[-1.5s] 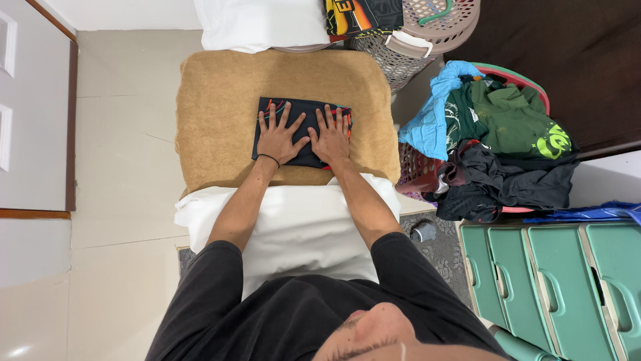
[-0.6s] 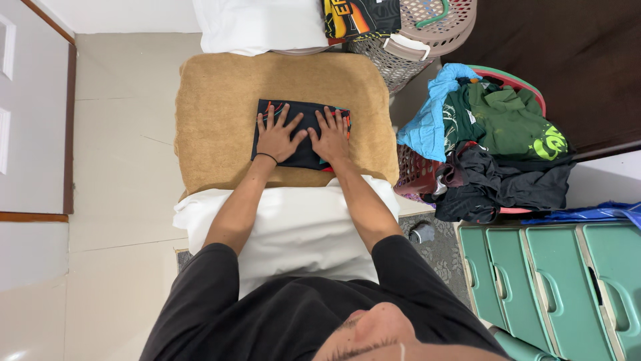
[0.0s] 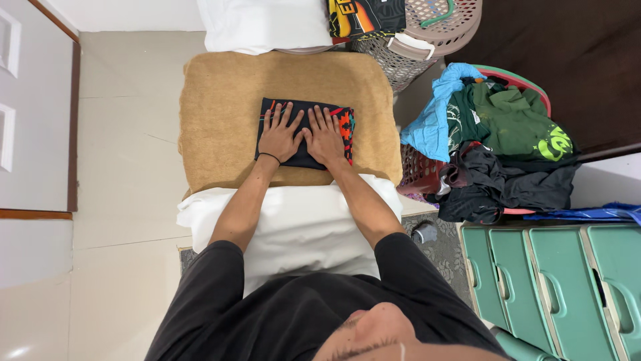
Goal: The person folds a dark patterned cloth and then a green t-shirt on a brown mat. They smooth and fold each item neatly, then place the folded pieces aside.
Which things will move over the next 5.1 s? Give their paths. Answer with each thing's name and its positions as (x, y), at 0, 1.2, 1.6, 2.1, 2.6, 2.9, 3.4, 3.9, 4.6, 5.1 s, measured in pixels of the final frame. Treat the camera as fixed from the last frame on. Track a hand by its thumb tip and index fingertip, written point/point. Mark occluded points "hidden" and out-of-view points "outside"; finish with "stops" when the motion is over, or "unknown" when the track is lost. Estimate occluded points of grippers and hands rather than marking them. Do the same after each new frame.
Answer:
dark cloth with orange and teal pattern: (304, 133) (303, 137) (302, 132) (330, 92) (332, 125) (326, 128) (371, 47) (358, 11) stops
left hand: (304, 131)/(302, 111) (273, 127)/(263, 124) (273, 116)/(277, 110) (308, 63)/(329, 0) (330, 78)/(347, 62) (316, 61)/(312, 62) (308, 138)/(300, 122) stops
right hand: (305, 129)/(312, 110) (336, 130)/(343, 134) (338, 122)/(337, 118) (397, 109)/(392, 90) (340, 113)/(327, 105) (335, 117)/(320, 110) (388, 49)/(373, 40) outside (355, 33)/outside (364, 56)/(360, 18)

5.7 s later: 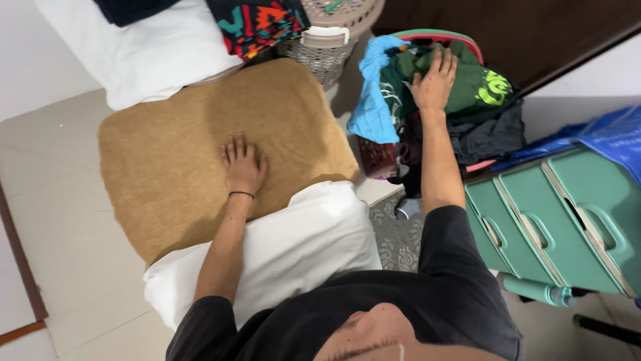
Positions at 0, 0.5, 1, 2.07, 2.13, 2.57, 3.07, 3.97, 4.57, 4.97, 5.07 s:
green t-shirt with lime print: (461, 82) (464, 76) (481, 77) (197, 110) (177, 115) (246, 153) (229, 147) (223, 143) (229, 141) (243, 155) (246, 150)
dark green garment with white print: (398, 93) (398, 93) (398, 93) (398, 93) (398, 93) (399, 89) (400, 76) (423, 85) (434, 67) (429, 87) (429, 87)
left hand: (263, 157)/(251, 146) (390, 157)/(398, 135) (409, 97)/(390, 53) (66, 119)/(66, 102) (77, 135)/(79, 119) (179, 188)/(190, 182) (139, 196)/(142, 194) (129, 193)/(134, 188) (188, 194)/(183, 180) (285, 205)/(294, 187) (273, 203)/(278, 184)
right hand: (416, 76)/(437, 50) (426, 88)/(434, 76) (432, 40)/(430, 29) (321, 33)/(326, 14) (318, 42)/(319, 22) (331, 121)/(327, 105) (439, 46)/(435, 46) (414, 94)/(433, 87) (401, 94)/(414, 89) (282, 170)/(257, 164) (278, 168)/(261, 166)

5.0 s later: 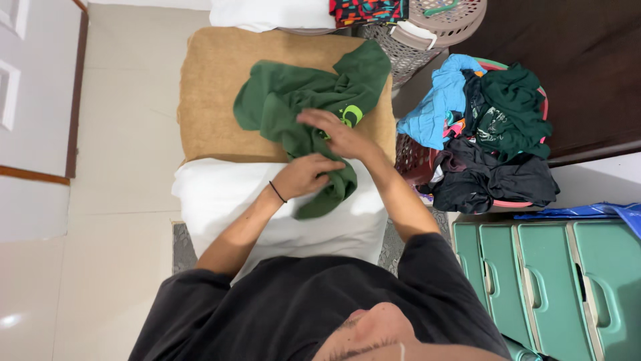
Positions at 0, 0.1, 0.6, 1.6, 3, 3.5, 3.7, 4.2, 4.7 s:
green t-shirt with lime print: (311, 108) (313, 105) (319, 92) (293, 64) (319, 71) (322, 151) (318, 150) (311, 104) (296, 119)
left hand: (321, 176)/(338, 162) (311, 169)/(325, 153) (244, 98)/(236, 93) (159, 12)/outside (173, 50)/(165, 66) (246, 177)/(241, 175) (244, 167)/(227, 158) (159, 74)/(157, 78) (154, 126)/(162, 103)
right hand: (329, 142)/(310, 125) (326, 138)/(311, 129) (393, 67)/(388, 57) (471, 20)/(481, 14) (487, 55)/(496, 47) (445, 122)/(432, 121) (426, 129)/(409, 131) (505, 87)/(482, 82) (443, 115)/(446, 100)

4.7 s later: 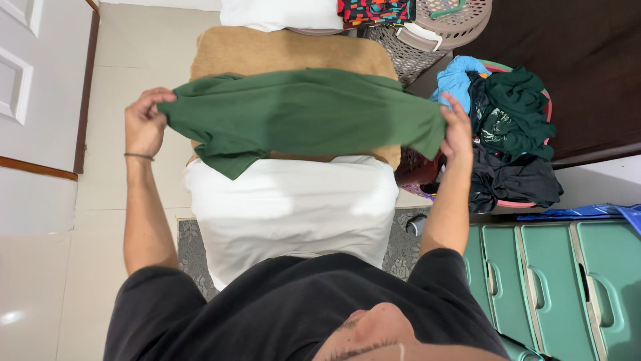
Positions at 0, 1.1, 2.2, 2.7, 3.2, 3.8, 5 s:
green t-shirt with lime print: (301, 113) (306, 152) (330, 39) (308, 55) (293, 107) (294, 107) (288, 34)
left hand: (163, 119)/(172, 97) (183, 125)/(192, 126) outside (133, 81)/(119, 64) (190, 148)/(184, 144) (178, 138)/(174, 136) (46, 42)/(25, 14)
right hand: (443, 110)/(446, 96) (455, 130)/(449, 136) unknown

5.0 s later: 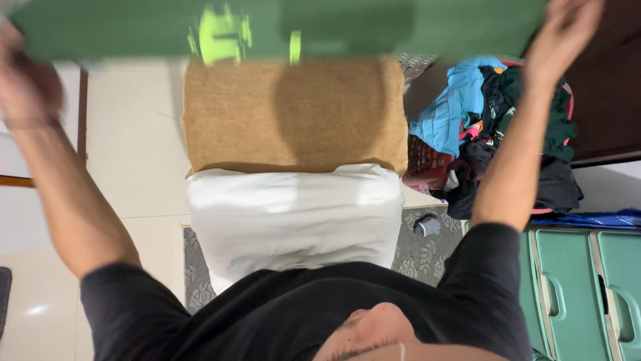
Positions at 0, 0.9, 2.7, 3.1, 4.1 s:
green t-shirt with lime print: (290, 28) (289, 106) (304, 26) (291, 102) (291, 111)
left hand: (37, 41)/(13, 12) (132, 145)/(127, 125) outside/(4, 24) (149, 157)/(140, 156) (150, 167)/(143, 165)

